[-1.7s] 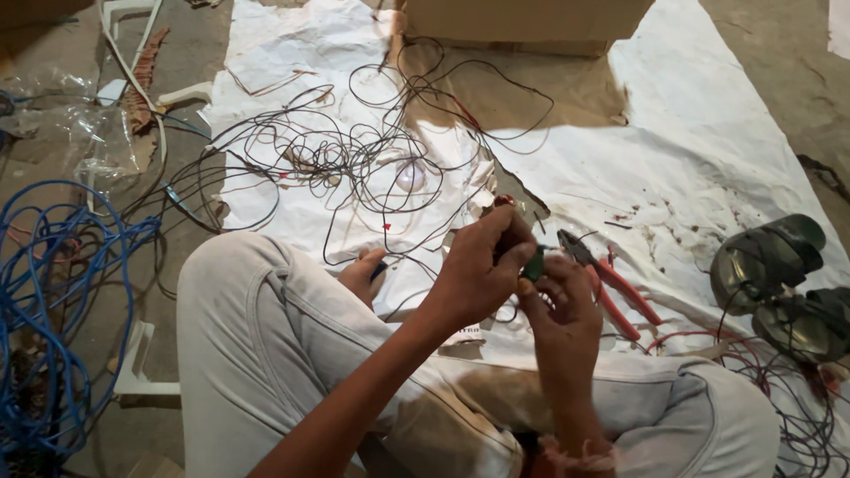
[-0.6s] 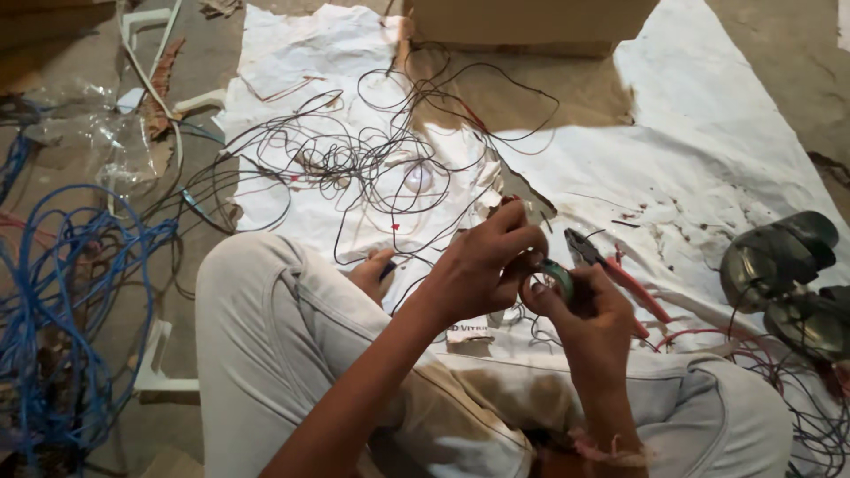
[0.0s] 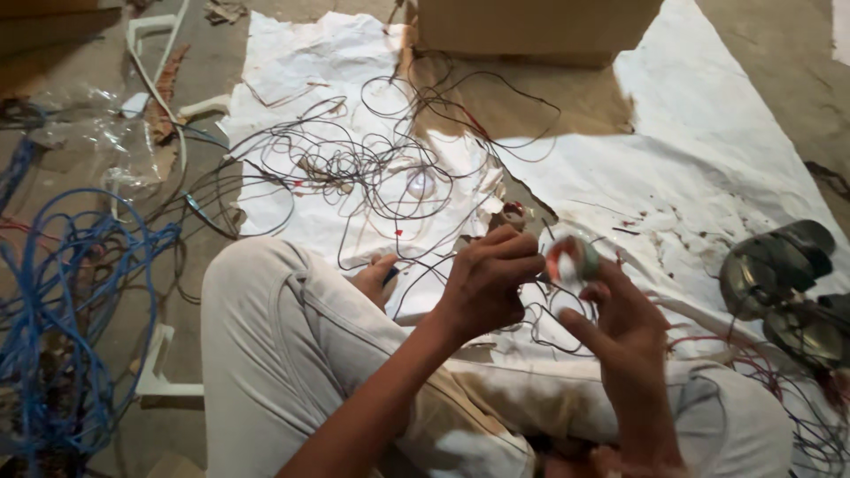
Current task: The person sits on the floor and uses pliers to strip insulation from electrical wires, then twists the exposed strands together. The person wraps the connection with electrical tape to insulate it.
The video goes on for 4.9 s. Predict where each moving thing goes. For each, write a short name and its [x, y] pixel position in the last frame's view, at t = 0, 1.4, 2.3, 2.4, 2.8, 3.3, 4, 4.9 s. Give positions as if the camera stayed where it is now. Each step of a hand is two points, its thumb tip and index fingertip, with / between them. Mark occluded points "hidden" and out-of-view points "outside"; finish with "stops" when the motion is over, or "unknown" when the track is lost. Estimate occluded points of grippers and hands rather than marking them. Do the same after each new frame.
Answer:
green electrical tape roll: [571, 263] [550, 292] [549, 292] [546, 288] [530, 287] [546, 294] [528, 269] [524, 239]
thin black wire: [543, 276] [535, 268] [530, 269] [541, 265] [520, 256] [538, 274] [521, 269] [529, 259]
left hand: [526, 284]/[533, 274] [529, 272]/[522, 270] [530, 271]/[524, 264] [531, 265]/[523, 260] [521, 261]/[512, 248] [524, 281]/[513, 272] [517, 273]/[503, 261] [522, 257]/[511, 239]
right hand: [562, 318]/[583, 274] [562, 294]/[594, 291] [550, 300]/[580, 278] [548, 292]/[589, 272] [537, 290]/[531, 300] [518, 299]/[534, 293] [528, 293]/[526, 280] [546, 270]/[576, 278]

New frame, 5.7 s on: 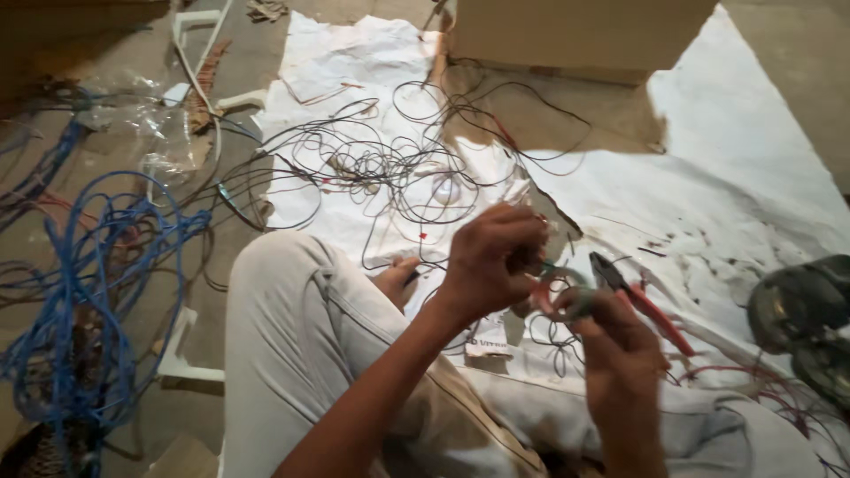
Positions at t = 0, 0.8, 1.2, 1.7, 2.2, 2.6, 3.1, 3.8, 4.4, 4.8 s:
green electrical tape roll: [563, 295] [574, 303] [562, 300] [551, 256] [548, 320] [570, 269] [553, 319] [570, 263] [591, 278] [575, 258]
thin black wire: [542, 263] [561, 274] [582, 289] [571, 287] [562, 290] [586, 290] [565, 298] [572, 294] [567, 295] [575, 297]
left hand: [533, 266]/[528, 250] [554, 281]/[560, 271] [571, 339]/[594, 283] [577, 272]/[543, 269] [559, 276]/[545, 277] [591, 294]/[578, 290] [569, 274]/[539, 250] [588, 270]/[553, 282] [563, 241]/[571, 271] [586, 278]/[566, 294]
right hand: [578, 317]/[567, 299] [581, 292]/[575, 295] [581, 286]/[595, 286] [572, 295]/[572, 288] [571, 303]/[577, 285] [580, 296]/[580, 300] [582, 306]/[581, 295] [584, 310]/[572, 294] [599, 309]/[599, 292] [578, 303]/[566, 295]

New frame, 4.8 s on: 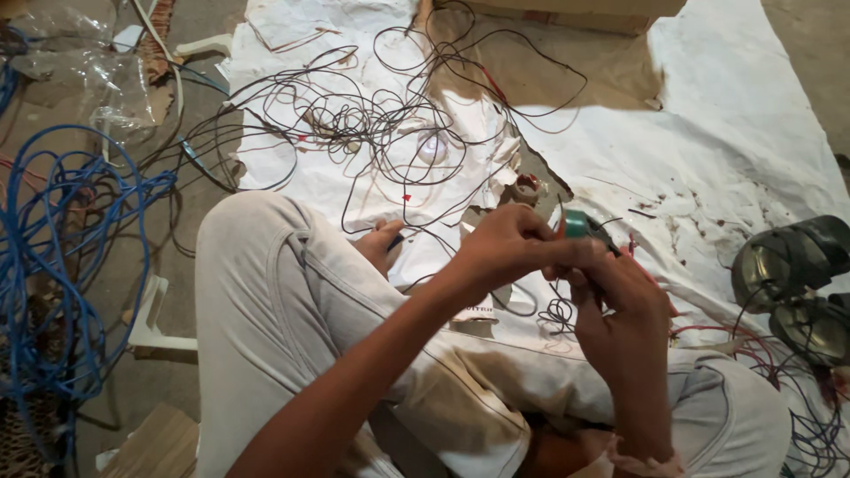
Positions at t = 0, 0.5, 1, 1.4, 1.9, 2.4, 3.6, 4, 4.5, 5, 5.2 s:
green electrical tape roll: [576, 228] [552, 253] [592, 290] [587, 270] [532, 279] [585, 265] [587, 239] [576, 256] [565, 273] [573, 266] [573, 260]
thin black wire: [574, 270] [573, 264] [615, 278] [596, 288] [553, 273] [579, 281] [562, 257] [557, 236] [538, 242] [563, 243] [563, 239]
left hand: [588, 250]/[564, 267] [562, 222]/[544, 208] [589, 347]/[575, 280] [597, 298]/[572, 263] [553, 255]/[538, 262] [574, 259]/[569, 252] [577, 271]/[561, 254] [545, 253]/[554, 239] [529, 240]/[524, 234] [550, 244]/[546, 233] [558, 238]/[545, 234]
right hand: [577, 276]/[565, 268] [580, 275]/[589, 264] [600, 283]/[606, 264] [588, 297]/[572, 265] [578, 295]/[559, 266] [580, 282]/[573, 264] [614, 261]/[624, 257] [594, 274]/[589, 260] [600, 274]/[576, 277] [553, 273]/[572, 277] [579, 264]/[611, 281]

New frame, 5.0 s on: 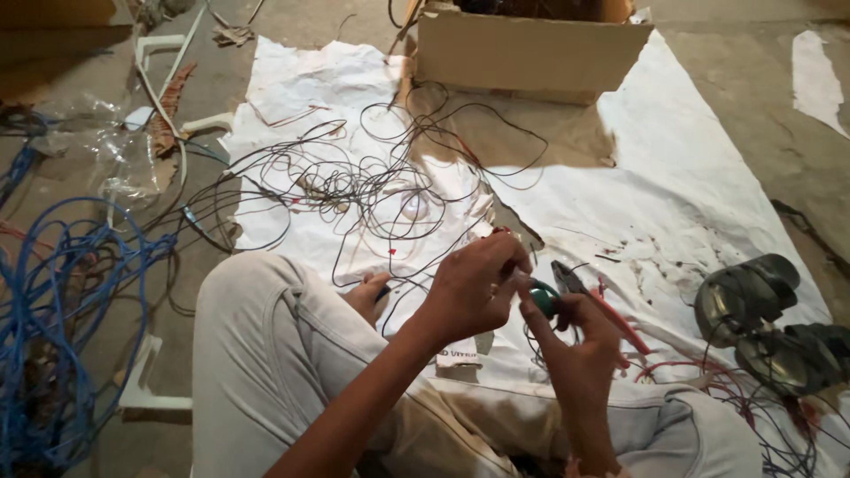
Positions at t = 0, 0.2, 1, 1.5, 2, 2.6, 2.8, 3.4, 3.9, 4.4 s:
green electrical tape roll: [542, 300] [538, 294] [572, 288] [556, 305] [534, 309] [546, 306] [538, 302] [576, 278] [553, 314] [571, 270]
thin black wire: [527, 279] [528, 275] [526, 292] [526, 282] [521, 287] [528, 280] [532, 280] [550, 291] [537, 285] [555, 275]
left hand: [517, 281]/[512, 271] [523, 275]/[512, 272] [504, 290]/[507, 289] [531, 282]/[524, 276] [512, 286]/[498, 275] [512, 286]/[512, 280] [522, 277]/[519, 273] [534, 294]/[537, 293] [529, 288]/[523, 282] [545, 299]/[537, 289]
right hand: [525, 308]/[542, 309] [544, 296]/[573, 310] [574, 325]/[578, 287] [539, 300]/[588, 297] [530, 307]/[529, 310] [529, 320]/[549, 305] [539, 307]/[577, 300] [551, 315]/[569, 285] [542, 303]/[565, 300] [545, 321]/[579, 273]

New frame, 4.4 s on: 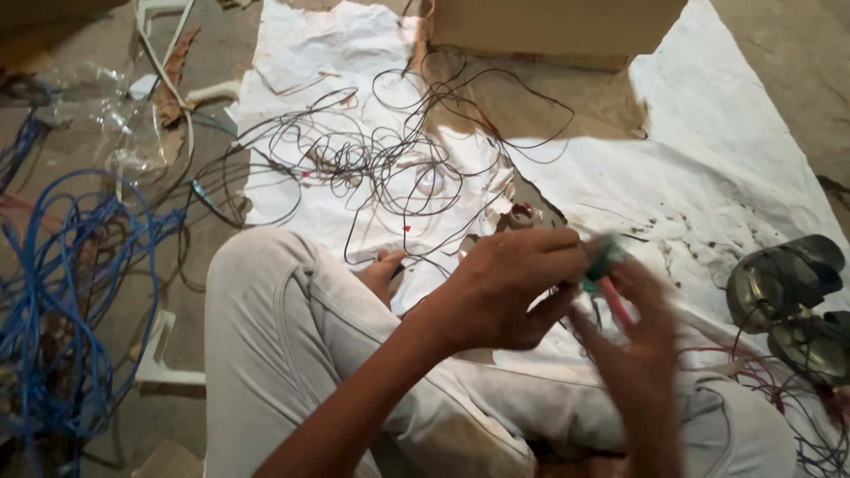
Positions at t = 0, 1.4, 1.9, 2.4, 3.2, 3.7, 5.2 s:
green electrical tape roll: [599, 259] hidden [609, 323] [634, 316] [683, 303] [648, 324] [509, 340]
thin black wire: [583, 266] [532, 300] [581, 280] [587, 281] [596, 281] [576, 277] [565, 237]
left hand: [570, 291]/[563, 279] [524, 241]/[520, 247] [586, 261]/[554, 255] [532, 225]/[522, 244] [564, 287]/[561, 280] [543, 269]/[540, 259] [547, 243]/[564, 238]
right hand: [568, 313]/[608, 261] [542, 296]/[536, 303] [585, 306]/[587, 305] [661, 270]/[646, 277] [642, 275]/[636, 279] [620, 298]/[626, 301] [560, 232]/[563, 229]

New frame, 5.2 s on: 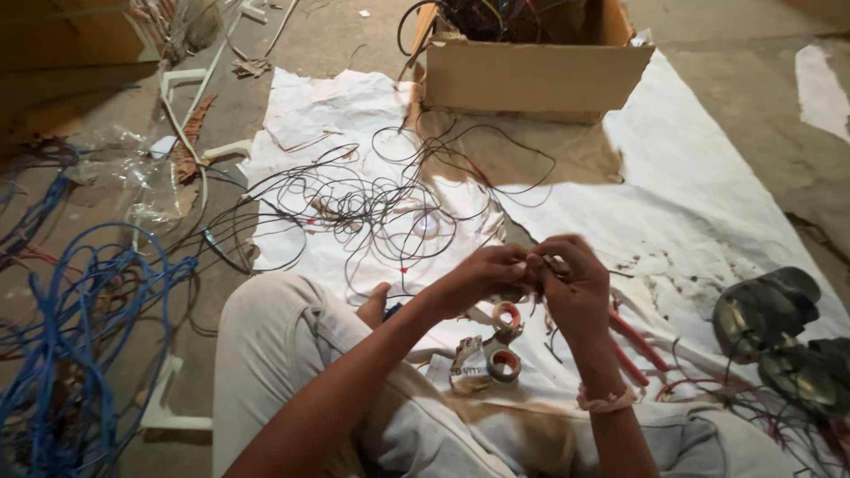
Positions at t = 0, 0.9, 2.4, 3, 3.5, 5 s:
red-handled pliers: [619, 325] [619, 325] [521, 312] [531, 307] [523, 314] [533, 309]
thin black wire: [539, 262] [511, 304] [513, 250] [519, 270] [518, 263] [524, 272]
left hand: [523, 267]/[539, 262] [500, 255]/[494, 262] [509, 254]/[507, 251] [511, 273]/[507, 277] [512, 265]/[511, 268] [516, 275]/[513, 277]
right hand: [534, 257]/[536, 254] [580, 304]/[612, 291] [517, 345]/[505, 317] [516, 325]/[520, 330] [514, 344]/[510, 333] [528, 340]/[521, 314]

